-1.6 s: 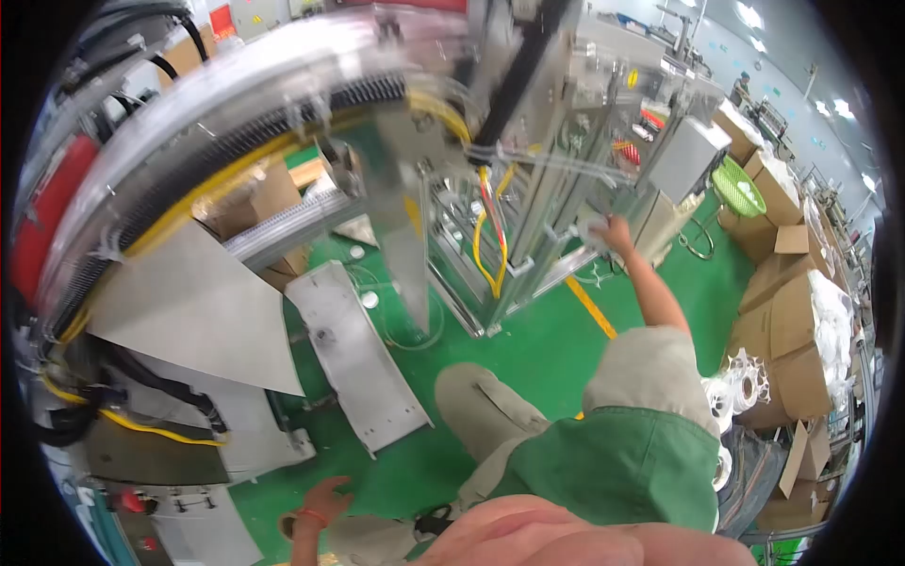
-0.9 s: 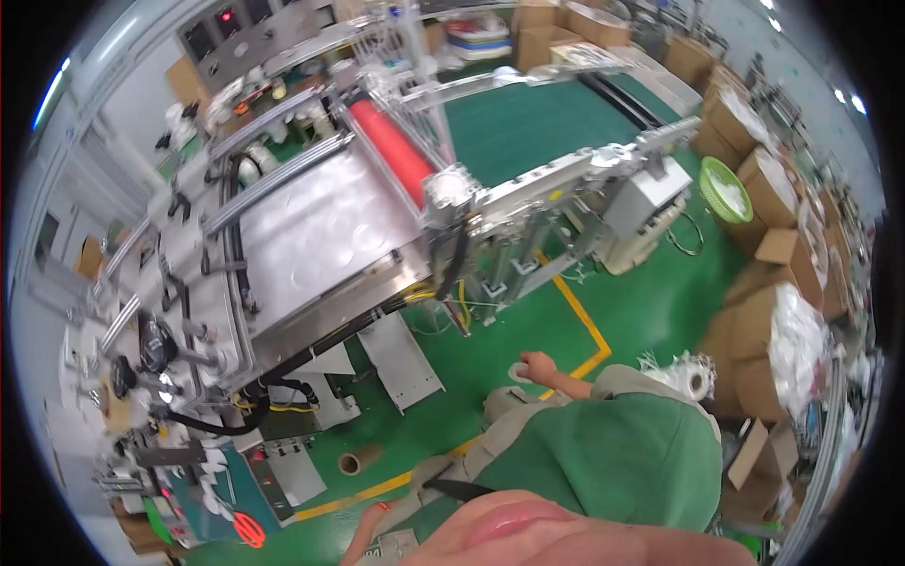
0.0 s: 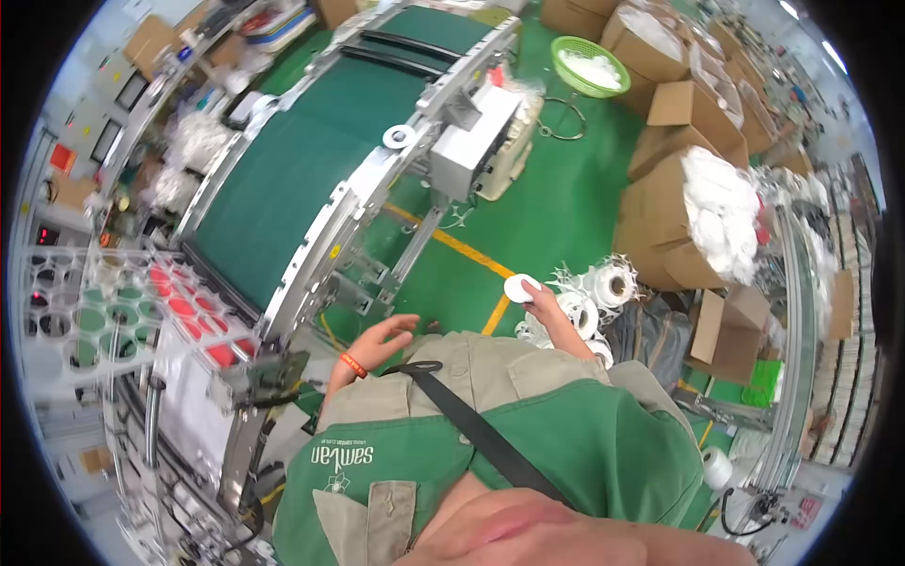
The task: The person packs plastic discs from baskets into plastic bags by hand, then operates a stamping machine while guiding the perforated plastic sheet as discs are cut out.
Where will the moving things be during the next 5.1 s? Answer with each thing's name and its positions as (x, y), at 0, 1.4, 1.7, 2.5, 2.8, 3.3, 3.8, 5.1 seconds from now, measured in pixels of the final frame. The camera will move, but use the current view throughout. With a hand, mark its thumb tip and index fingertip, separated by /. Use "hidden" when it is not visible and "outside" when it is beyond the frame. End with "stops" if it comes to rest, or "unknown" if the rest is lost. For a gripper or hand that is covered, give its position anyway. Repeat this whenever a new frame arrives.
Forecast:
clear plastic bag: hidden hidden (714, 167) (711, 185) (733, 173) (733, 89) (636, 59) (697, 44)
green plastic basket: (590, 67) (590, 67) (590, 67) (590, 67) (590, 67) (590, 67) (590, 67) (690, 116)
pile of white plastic discs: (591, 67) (591, 67) (591, 67) (591, 67) (591, 67) (591, 67) (591, 67) (688, 120)
left hand: (409, 339)/(416, 319) (577, 56)/(580, 55) (638, 7)/(636, 10) (706, 61)/(706, 63) (715, 66)/(717, 69) (707, 75)/(715, 65) (626, 51)/(622, 53) (687, 17)/(687, 19)
right hand: (523, 279)/(522, 279) (628, 162)/(626, 166) (712, 169)/(714, 171) (738, 189)/(739, 194) (769, 179)/(768, 184) (719, 86)/(718, 87) (629, 91)/(632, 104) (701, 144)/(701, 149)

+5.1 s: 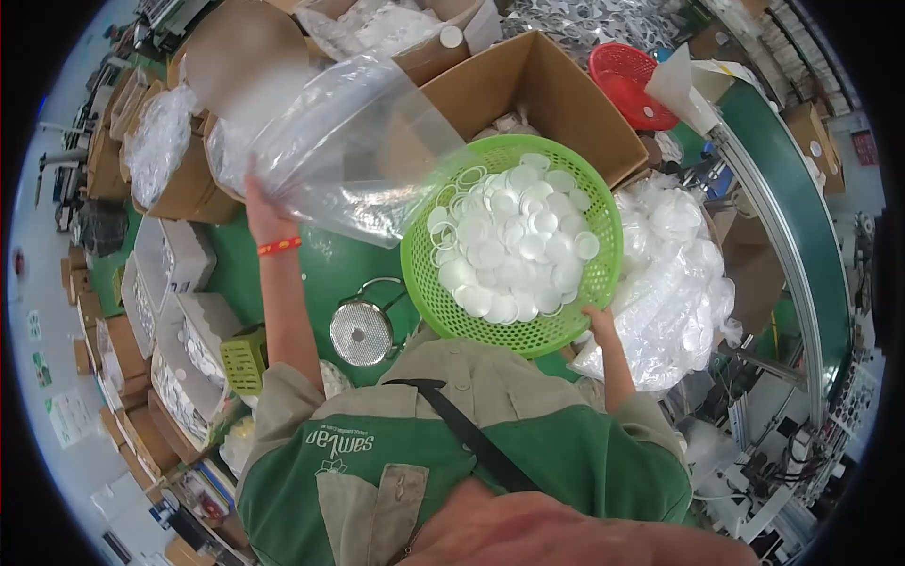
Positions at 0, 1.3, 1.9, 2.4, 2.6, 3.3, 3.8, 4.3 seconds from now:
clear plastic bag: (346, 153) (461, 98) (559, 160) (589, 90) (574, 81) (504, 153) (518, 146) (541, 156)
left hand: (249, 174)/(255, 153) (406, 120)/(414, 120) (446, 127)/(427, 81) (581, 67)/(587, 9) (534, 42)/(554, 28) (466, 134)/(477, 124) (444, 119)/(445, 112) (489, 142)/(493, 142)
right hand: (583, 310)/(584, 299) (563, 214)/(591, 182) (627, 127)/(634, 113) (614, 44)/(619, 37) (575, 54)/(586, 43) (537, 160)/(535, 145) (598, 169)/(585, 160) (597, 159)/(591, 161)

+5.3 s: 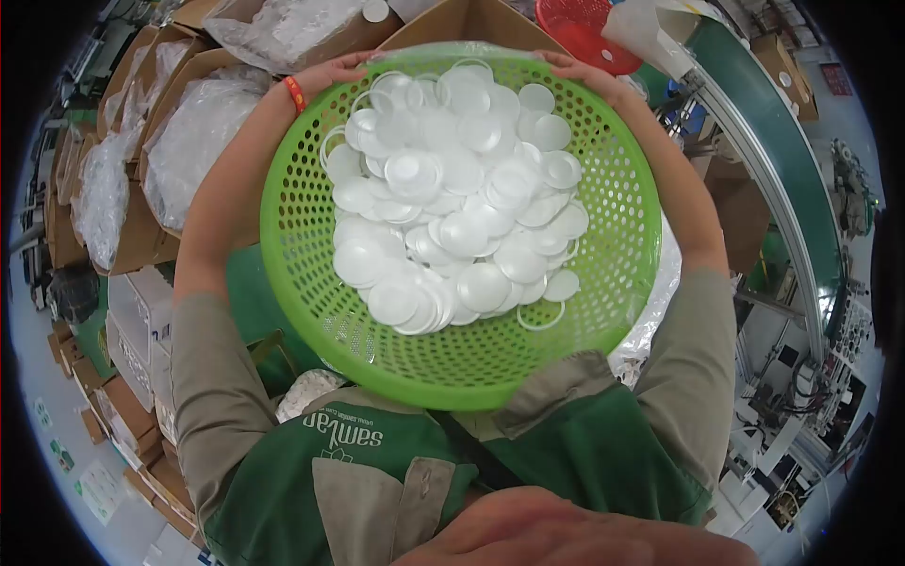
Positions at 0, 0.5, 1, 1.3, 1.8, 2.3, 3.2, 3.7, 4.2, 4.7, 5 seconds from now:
clear plastic bag: (460, 54) (363, 133) (335, 161) (319, 192) (326, 236) (312, 272) (371, 267) (365, 263) (362, 280) (365, 282) (375, 273)
green plastic basket: (461, 226) (415, 297) (420, 313) (420, 324) (428, 331) (407, 353) (454, 331) (445, 330) (434, 345) (441, 345) (444, 333)
pile of white plastic discs: (452, 195) (413, 268) (412, 271) (406, 280) (410, 296) (381, 315) (442, 287) (437, 287) (422, 306) (430, 305) (439, 290)
left hand: (368, 73)/(388, 57) (310, 161)/(317, 159) (299, 222)/(302, 223) (296, 264)/(303, 262) (326, 296)/(329, 293) (293, 307)/(294, 308) (372, 308)/(375, 302) (360, 301)/(363, 296) (342, 317)/(344, 311) (357, 318)/(363, 313) (364, 304)/(369, 301)
right hand: (552, 71)/(530, 58) (460, 128)/(441, 126) (410, 151)/(413, 153) (376, 177)/(380, 182) (384, 221)/(384, 224) (369, 238)/(366, 240) (405, 227)/(406, 231) (406, 223)/(407, 225) (403, 244)/(404, 249) (411, 249)/(413, 253) (417, 236)/(419, 240)

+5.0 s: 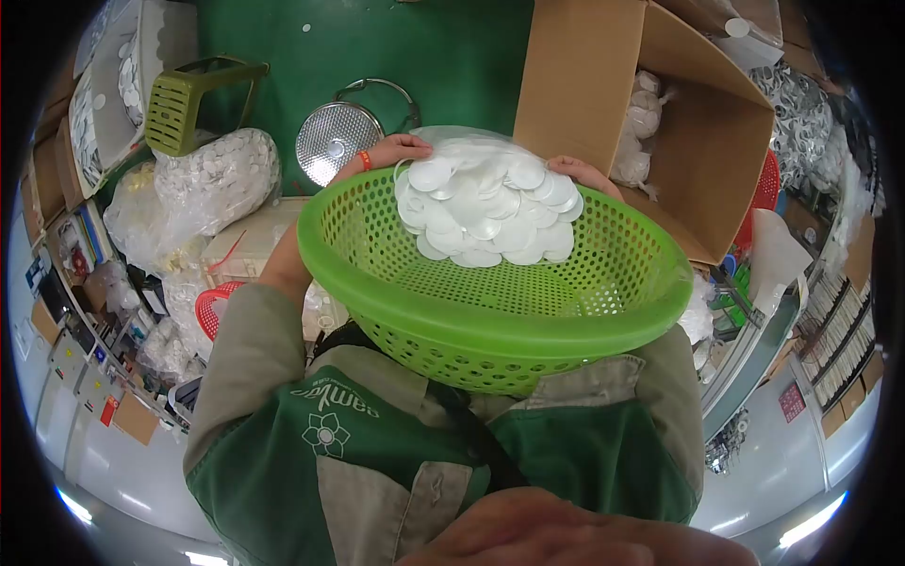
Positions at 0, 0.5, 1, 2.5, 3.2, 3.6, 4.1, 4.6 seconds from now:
clear plastic bag: (474, 140) (472, 132) (477, 141) (475, 208) (468, 239) (605, 349) hidden (643, 456)
green plastic basket: (493, 275) (492, 275) (482, 269) (302, 143) (316, 170) stops
pile of white plastic discs: (486, 202) (491, 188) (478, 178) hidden (442, 218) (501, 259) (716, 489) (593, 465)
left hand: (428, 152)/(431, 152) (423, 158)/(427, 158) (428, 170)/(430, 173) (473, 241)/(462, 224) (516, 283)/(517, 282) (631, 287)/(611, 321) unknown
right hand: (550, 165)/(543, 167) (552, 156)/(548, 159) (553, 155)/(551, 160) (455, 133)/(455, 115) (545, 177)/(535, 160) (546, 305)/(552, 238) unknown

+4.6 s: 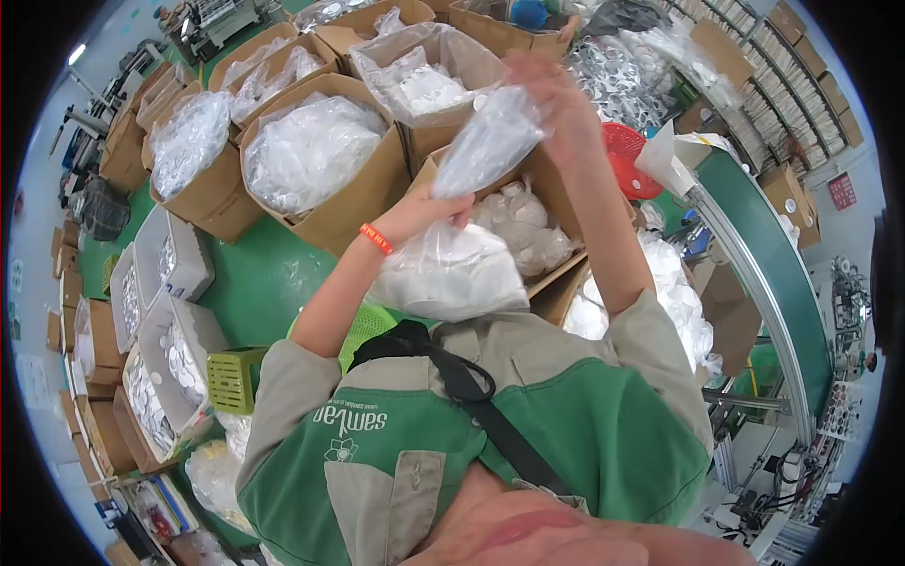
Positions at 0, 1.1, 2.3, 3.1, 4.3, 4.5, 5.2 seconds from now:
clear plastic bag: (452, 248) (518, 229) (482, 239) (506, 277) (528, 280) (527, 296) (501, 280)
pile of white plastic discs: (450, 276) (518, 215) (481, 243) (507, 293) (525, 288) (525, 301) (497, 284)
left hand: (467, 200)/(463, 214) (514, 310)/(534, 288) (505, 232)/(480, 172) (511, 274)/(520, 197) (520, 280)/(525, 277) (519, 290)/(522, 287) (480, 255)/(483, 260)
right hand: (540, 73)/(532, 55) (512, 226)/(515, 228) (503, 244)/(494, 214) (496, 263)/(506, 257) (541, 246)/(556, 229) (532, 254)/(546, 250) (514, 291)/(527, 283)

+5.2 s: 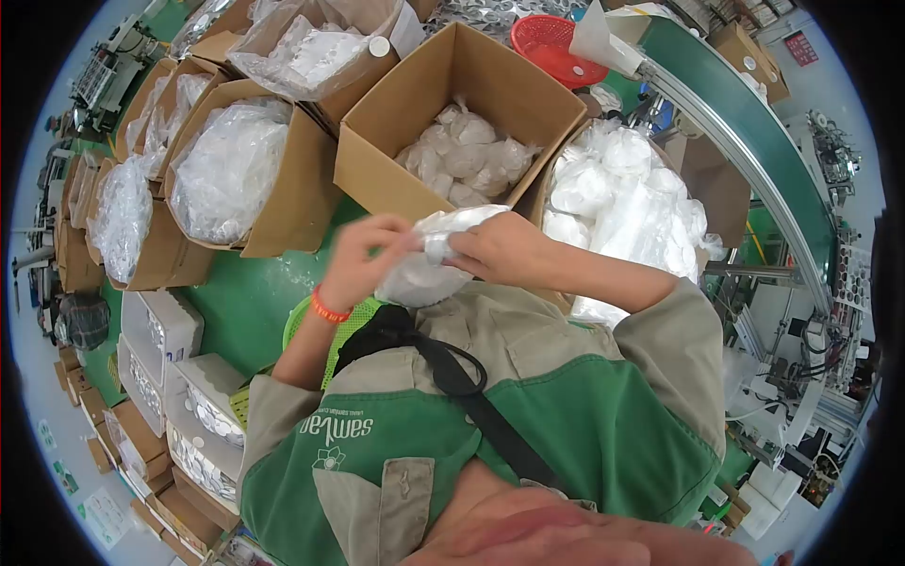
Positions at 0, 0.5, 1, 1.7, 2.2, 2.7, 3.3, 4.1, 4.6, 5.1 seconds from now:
clear plastic bag: (438, 258) (441, 270) (476, 155) (461, 202) hidden hidden hidden hidden hidden hidden
green plastic basket: (332, 333) (332, 333) (332, 333) (332, 333) (332, 333) (349, 372) (260, 368) (376, 496) (425, 514) (428, 501)
pile of white plastic discs: (436, 265) (436, 261) (475, 163) (461, 202) hidden hidden hidden hidden hidden hidden
red plastic basket with white discs: hidden hidden hidden (418, 519) (418, 519) (420, 515) (364, 456) (366, 402) stops
left hand: (402, 242)/(409, 244) (463, 325)/(458, 309) (383, 223)/(384, 195) (444, 433)/(459, 432) (450, 475)/(450, 461) (439, 490)/(439, 484) (422, 434)/(422, 430) (405, 377)/(405, 378) (476, 442)/(477, 444) (483, 468)/(481, 475)
right hand: (456, 266)/(470, 250) (535, 315)/(563, 313) (504, 113)/(516, 125) (378, 222)/(380, 220) (416, 328)/(424, 316) (403, 323)/(407, 324) (316, 304)/(313, 298) (363, 454)/(362, 449) (412, 483)/(408, 476) (428, 470)/(420, 471)

